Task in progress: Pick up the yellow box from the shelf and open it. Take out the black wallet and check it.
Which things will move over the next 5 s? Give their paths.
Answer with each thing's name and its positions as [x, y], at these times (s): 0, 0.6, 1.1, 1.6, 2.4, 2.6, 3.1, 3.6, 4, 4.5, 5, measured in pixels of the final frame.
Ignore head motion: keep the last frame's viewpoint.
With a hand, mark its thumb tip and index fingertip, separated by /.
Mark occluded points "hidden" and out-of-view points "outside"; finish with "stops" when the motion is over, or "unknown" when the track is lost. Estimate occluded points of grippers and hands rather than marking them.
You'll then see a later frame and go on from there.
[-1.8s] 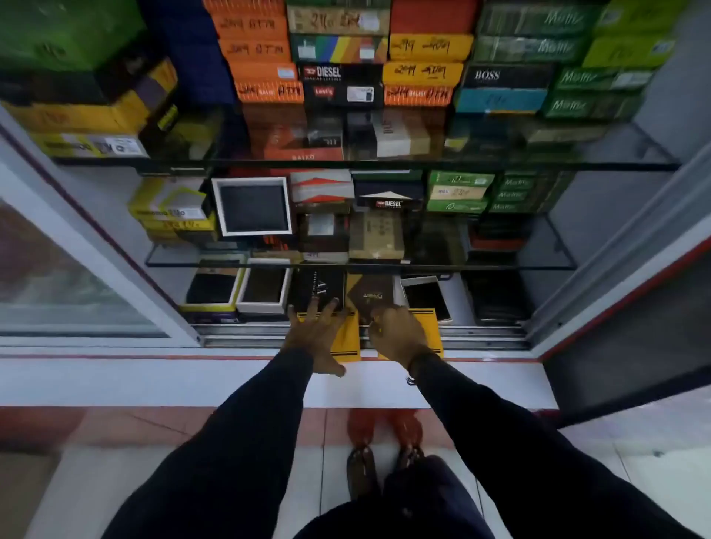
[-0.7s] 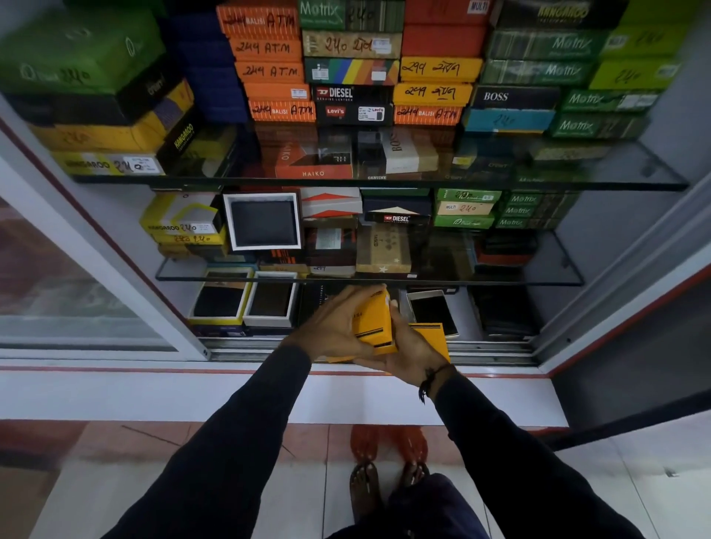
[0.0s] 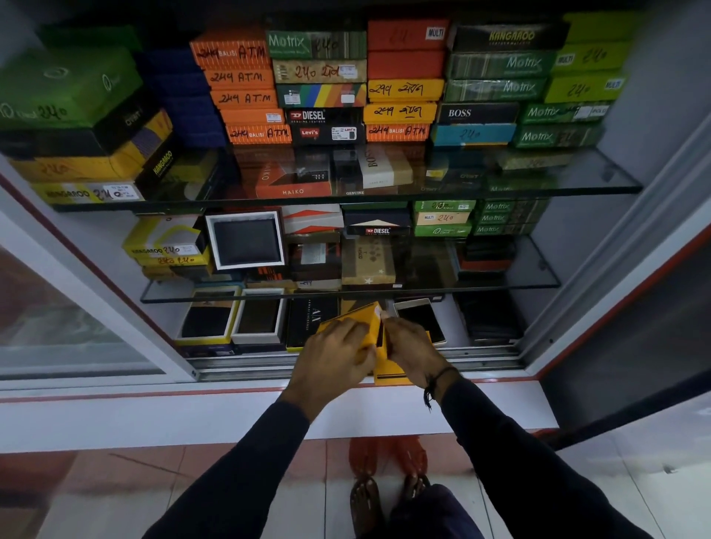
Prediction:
yellow wallet box: [358, 331] [343, 351] [343, 361] [322, 410] [322, 416] stops
black wallet: hidden [346, 346] [343, 357] [322, 406] [320, 412] [314, 408] [349, 344] [339, 334] [338, 331] [325, 351] [333, 356]
left hand: [371, 348]/[365, 333] [302, 358]/[308, 358] [310, 382]/[316, 368] [289, 417]/[290, 420] [289, 422]/[289, 420] [294, 424]/[290, 419] [326, 368]/[321, 333] [338, 345]/[319, 327] [314, 328]/[309, 328] [298, 340]/[336, 335] [302, 359]/[307, 356]
right hand: [384, 317]/[372, 325] [378, 334]/[374, 332] [372, 340]/[369, 337] [349, 388]/[353, 385] [328, 404]/[346, 401] [316, 408]/[330, 393] [370, 340]/[366, 339] [368, 331]/[360, 341] [380, 338]/[374, 336] [358, 348]/[350, 349] [384, 350]/[383, 349]

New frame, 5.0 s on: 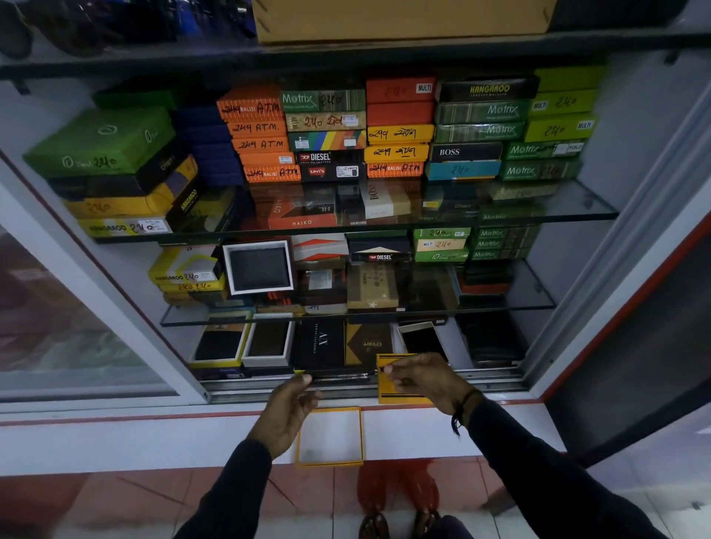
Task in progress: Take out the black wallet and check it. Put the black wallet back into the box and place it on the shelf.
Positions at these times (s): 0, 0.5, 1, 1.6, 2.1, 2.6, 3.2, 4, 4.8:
yellow wallet box: [330, 437] [330, 437] [330, 437] [330, 437] [330, 437] [327, 437] [314, 408] [358, 264] [356, 261]
black wallet: [339, 376] [346, 372] [351, 358] [356, 377] [338, 401] [328, 433] [315, 404] [359, 265] [356, 261]
left hand: [309, 380]/[314, 377] [335, 369]/[327, 359] [343, 369]/[328, 351] [337, 393]/[340, 374] [319, 405]/[314, 408] [314, 438]/[299, 430] [299, 403]/[286, 413] [346, 264]/[335, 265] [338, 321]/[337, 321]
right hand: [387, 369]/[386, 369] [369, 381]/[372, 380] [337, 390]/[338, 387] [386, 387]/[378, 372] [355, 412]/[362, 398] [347, 432]/[360, 424] [329, 394]/[346, 397] [377, 266]/[387, 257] [427, 308]/[428, 324]

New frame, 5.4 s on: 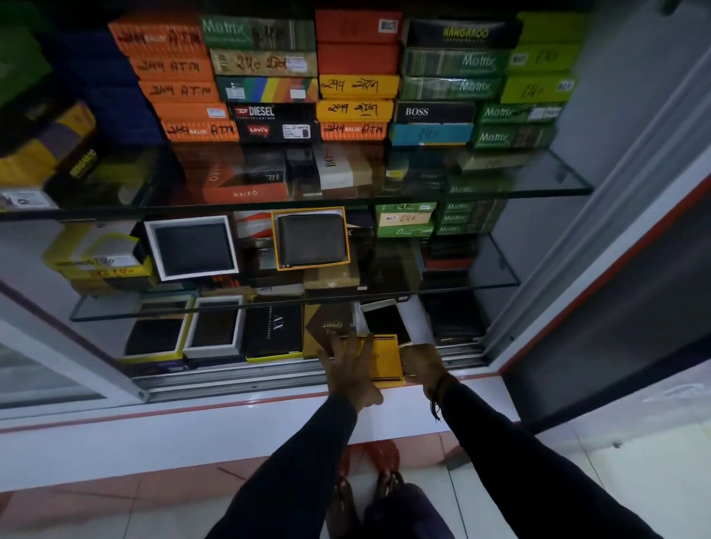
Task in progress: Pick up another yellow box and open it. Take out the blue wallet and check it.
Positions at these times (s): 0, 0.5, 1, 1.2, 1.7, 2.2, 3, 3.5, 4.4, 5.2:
yellow wallet box: [375, 359] [379, 356] [371, 355] [361, 359] [345, 362] [328, 370] [336, 425] [336, 428] [336, 440] [336, 440]
blue wallet: hidden hidden [380, 359] [362, 357] [349, 357] [328, 360] [335, 420] [328, 422] [315, 337] [292, 364]
left hand: [380, 399]/[368, 336] [379, 390]/[386, 321] [376, 364]/[375, 326] [335, 341]/[331, 316] [281, 380]/[284, 365] [291, 374]/[305, 372] [304, 435]/[301, 430] [302, 434]/[299, 425] [309, 357]/[291, 330] [257, 357]/[288, 348]
right hand: [399, 353]/[399, 359] [400, 363]/[397, 358] [394, 366]/[392, 364] [389, 360]/[393, 362] [382, 358]/[378, 360] [365, 356]/[360, 362] [360, 421]/[370, 408] [327, 414]/[348, 399] [347, 330]/[352, 341] [346, 366]/[339, 360]

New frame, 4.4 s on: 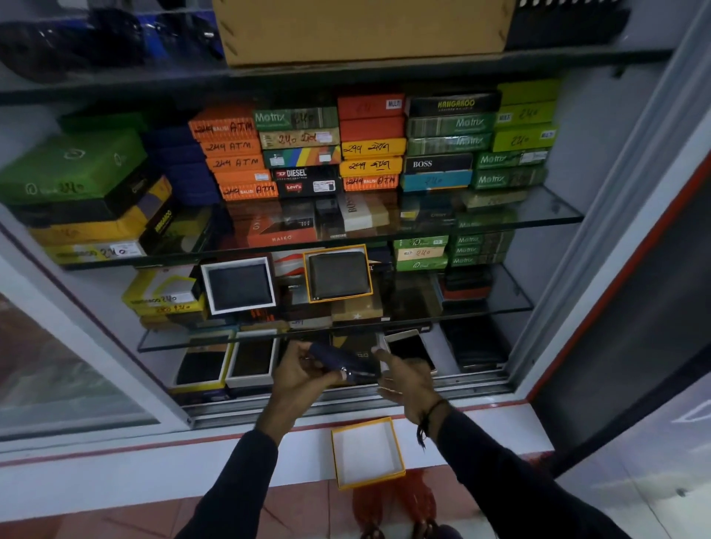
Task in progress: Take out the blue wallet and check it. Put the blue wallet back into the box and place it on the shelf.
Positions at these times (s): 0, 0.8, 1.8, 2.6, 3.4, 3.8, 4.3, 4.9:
yellow wallet box: [368, 452] [368, 452] [368, 452] [368, 452] [368, 452] [368, 452] [365, 451] [369, 433]
blue wallet: [344, 360] [325, 385] [343, 378] [360, 387] [364, 405] [368, 448] [367, 450] [370, 426]
left hand: [340, 378]/[324, 353] [294, 378]/[321, 371] [342, 413]/[322, 383] [345, 399]/[331, 384] [344, 419]/[343, 398] [350, 449]/[343, 444] [353, 460]/[343, 450] [355, 435]/[338, 412]
right hand: [373, 353]/[379, 364] [374, 386]/[367, 381] [379, 385]/[374, 379] [354, 433]/[354, 430] [387, 423]/[388, 403] [383, 443]/[396, 444] [379, 453]/[393, 449] [384, 436]/[399, 416]

